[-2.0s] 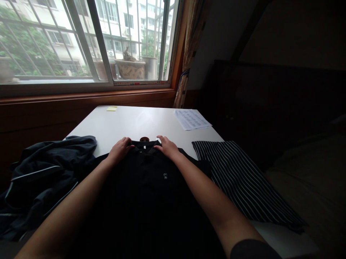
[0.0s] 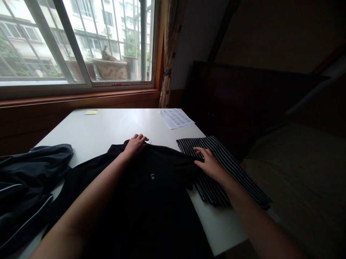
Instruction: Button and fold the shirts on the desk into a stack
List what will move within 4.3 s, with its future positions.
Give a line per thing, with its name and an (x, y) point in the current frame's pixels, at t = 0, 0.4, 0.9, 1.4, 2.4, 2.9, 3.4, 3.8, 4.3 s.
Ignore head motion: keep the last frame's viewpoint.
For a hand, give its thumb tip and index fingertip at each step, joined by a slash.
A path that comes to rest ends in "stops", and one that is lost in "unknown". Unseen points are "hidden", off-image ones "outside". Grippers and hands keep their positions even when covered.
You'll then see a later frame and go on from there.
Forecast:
black polo shirt: (125, 202) (125, 202) (124, 204) (126, 206) (124, 214) (122, 214) (121, 213) (119, 214) (123, 212)
left hand: (147, 144)/(148, 141) (165, 158)/(168, 153) (170, 159)/(169, 147) (170, 166)/(167, 153) (73, 183)/(68, 171) (49, 181)/(47, 175) (12, 209)/(19, 185) (87, 184)/(94, 177) (108, 164)/(104, 154)
right hand: (198, 160)/(194, 149) (191, 174)/(187, 171) (191, 185)/(192, 185) (187, 181)/(188, 180) (126, 177)/(125, 171) (88, 193)/(91, 175) (76, 195)/(81, 176) (101, 162)/(92, 157) (154, 149)/(149, 148)

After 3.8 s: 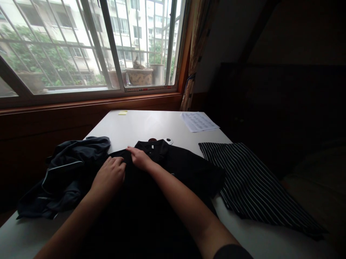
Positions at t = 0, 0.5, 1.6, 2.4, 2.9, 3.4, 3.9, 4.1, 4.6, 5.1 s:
left hand: (123, 169)/(127, 165) (136, 156)/(133, 148) (138, 155)/(137, 148) (145, 154)/(142, 147) (133, 175)/(134, 162) (131, 189)/(136, 174) (128, 190)/(134, 175) (141, 187)/(144, 172) (145, 186)/(147, 169) (138, 197)/(141, 177)
right hand: (132, 154)/(125, 149) (176, 149)/(171, 147) (167, 155)/(168, 148) (165, 153)/(166, 145) (191, 163)/(189, 154) (211, 181)/(208, 176) (209, 175)/(212, 178) (181, 175)/(179, 166) (165, 187)/(164, 169) (175, 193)/(173, 174)

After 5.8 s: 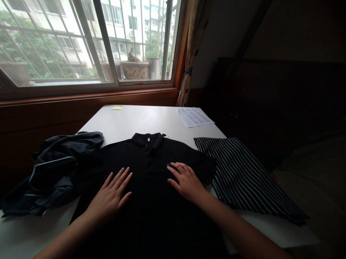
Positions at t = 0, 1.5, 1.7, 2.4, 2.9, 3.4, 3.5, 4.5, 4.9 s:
black polo shirt: (144, 191) (146, 184) stops
left hand: (131, 194)/(134, 175) (147, 164)/(148, 165) (146, 164)/(147, 165) (149, 163)/(148, 165) (149, 163)/(149, 165) (149, 163)/(149, 165) (148, 164)/(149, 165) (147, 164)/(146, 163) (147, 162)/(145, 161)
right hand: (170, 180)/(167, 168) (154, 163)/(153, 165) (154, 163)/(152, 165) (153, 162)/(152, 165) (153, 161)/(150, 164) (152, 164)/(153, 164) (151, 164)/(152, 164) (150, 165)/(149, 164) (149, 163)/(148, 162)

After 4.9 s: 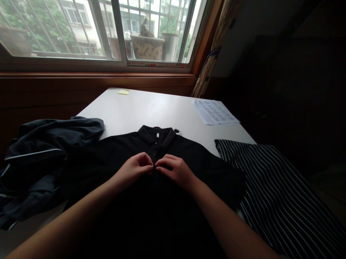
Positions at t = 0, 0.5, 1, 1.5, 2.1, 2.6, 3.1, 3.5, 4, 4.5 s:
left hand: (155, 168)/(152, 166) (155, 166)/(153, 166) (155, 169)/(153, 167) (155, 169)/(151, 167) (154, 170)/(146, 167) (154, 169)/(150, 166) (155, 169)/(150, 167) (154, 169)/(147, 168) stops

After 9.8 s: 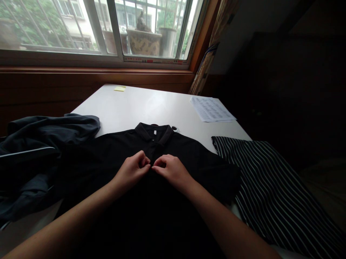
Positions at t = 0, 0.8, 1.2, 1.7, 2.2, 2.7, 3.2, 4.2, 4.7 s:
left hand: (151, 165)/(142, 166) (148, 167)/(145, 167) (148, 166)/(147, 166) (150, 166)/(149, 165) (148, 166)/(149, 166) (149, 166)/(149, 165) stops

